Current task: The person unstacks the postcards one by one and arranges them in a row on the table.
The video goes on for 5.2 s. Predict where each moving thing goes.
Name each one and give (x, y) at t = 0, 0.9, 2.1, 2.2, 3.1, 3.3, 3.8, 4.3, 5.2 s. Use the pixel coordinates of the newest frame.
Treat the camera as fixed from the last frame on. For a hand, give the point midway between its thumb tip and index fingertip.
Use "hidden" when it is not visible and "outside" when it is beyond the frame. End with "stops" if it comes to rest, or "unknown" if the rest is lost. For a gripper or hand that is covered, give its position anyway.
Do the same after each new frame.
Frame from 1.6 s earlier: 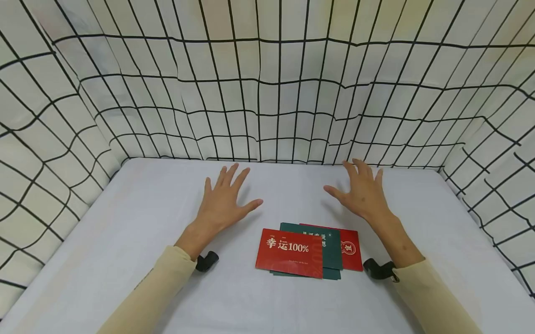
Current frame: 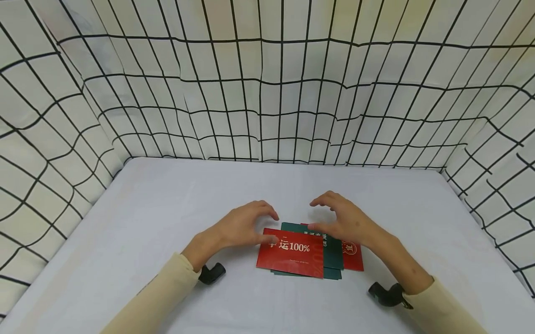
red postcard with 幸运100% text: (291, 253) (291, 253) (290, 252) (290, 252) (288, 244) (286, 239) (282, 227) (276, 212) (268, 201)
left hand: (267, 231) (268, 243) (267, 245) (267, 245) (264, 239) (261, 235) (256, 224) (245, 206) (238, 196)
right hand: (300, 216) (291, 243) (287, 255) (287, 255) (286, 249) (287, 245) (283, 233) (280, 222) (272, 210)

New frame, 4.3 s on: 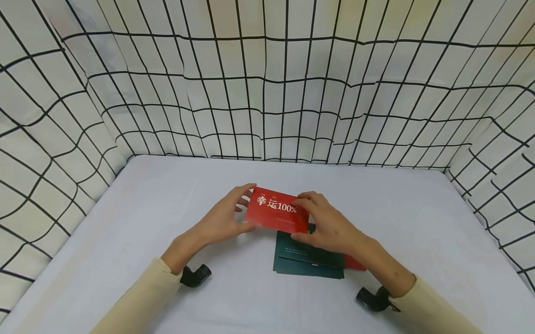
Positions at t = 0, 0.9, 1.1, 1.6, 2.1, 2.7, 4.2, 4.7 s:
red postcard with 幸运100% text: (278, 211) (271, 200) (268, 199) (261, 191) (254, 185) (242, 183) (203, 183) (192, 186)
left hand: (248, 205) (241, 194) (239, 192) (230, 187) (223, 183) (212, 180) (173, 184) (160, 187)
right hand: (282, 221) (275, 209) (274, 207) (268, 198) (267, 190) (256, 188) (221, 193) (207, 197)

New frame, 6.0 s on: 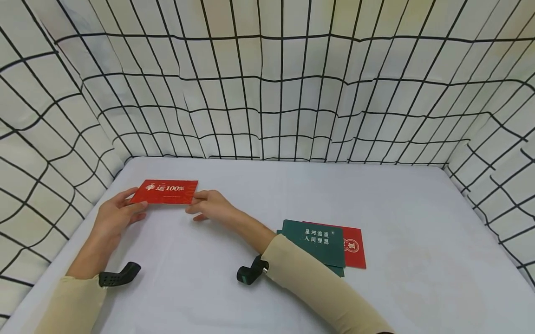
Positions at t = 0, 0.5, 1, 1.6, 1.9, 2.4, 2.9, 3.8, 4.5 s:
left hand: (132, 193) (128, 194) (128, 192) (128, 194) (127, 195) (126, 196) (128, 196) (209, 196) (242, 211)
right hand: (180, 203) (176, 202) (175, 200) (173, 198) (173, 199) (177, 201) (192, 200) (251, 193) (280, 199)

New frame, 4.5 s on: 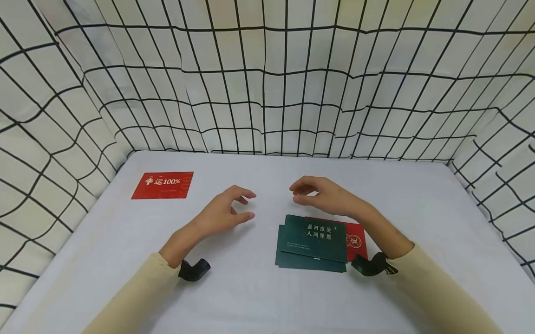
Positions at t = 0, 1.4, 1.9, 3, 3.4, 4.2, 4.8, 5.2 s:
teal postcard with two lines of white text: (314, 238) (314, 238) (314, 238) (310, 240) (309, 239) (310, 237) (307, 229) (304, 226)
left hand: (244, 206) (276, 227) (283, 233) unknown
right hand: (282, 195) (304, 213) (305, 225) (302, 241) (301, 238) (300, 237) (301, 235) (302, 232)

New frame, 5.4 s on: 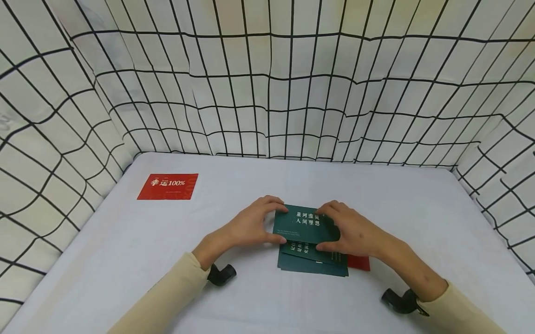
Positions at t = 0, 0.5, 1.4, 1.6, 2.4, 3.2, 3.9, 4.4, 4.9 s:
teal postcard with two lines of white text: (305, 225) (301, 222) (292, 216) (288, 212) (276, 206) (265, 198) (259, 193) (253, 194) (247, 188)
left hand: (277, 226) (273, 223) (264, 218) (260, 214) (249, 208) (232, 194) (228, 193) (224, 192) (217, 186)
right hand: (304, 231) (302, 227) (293, 221) (291, 217) (283, 213) (273, 206) (267, 196) (265, 188) (264, 186)

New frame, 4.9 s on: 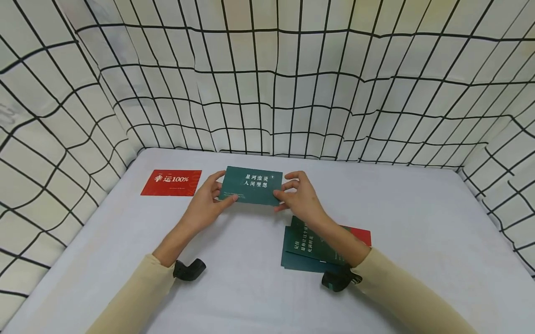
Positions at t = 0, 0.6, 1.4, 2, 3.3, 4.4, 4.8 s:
teal postcard with two lines of white text: (251, 186) (248, 182) (238, 179) (233, 180) (226, 184) stops
left hand: (221, 184) (220, 183) (209, 183) (203, 183) (196, 189) stops
right hand: (269, 185) (265, 186) (254, 185) (248, 184) (239, 190) stops

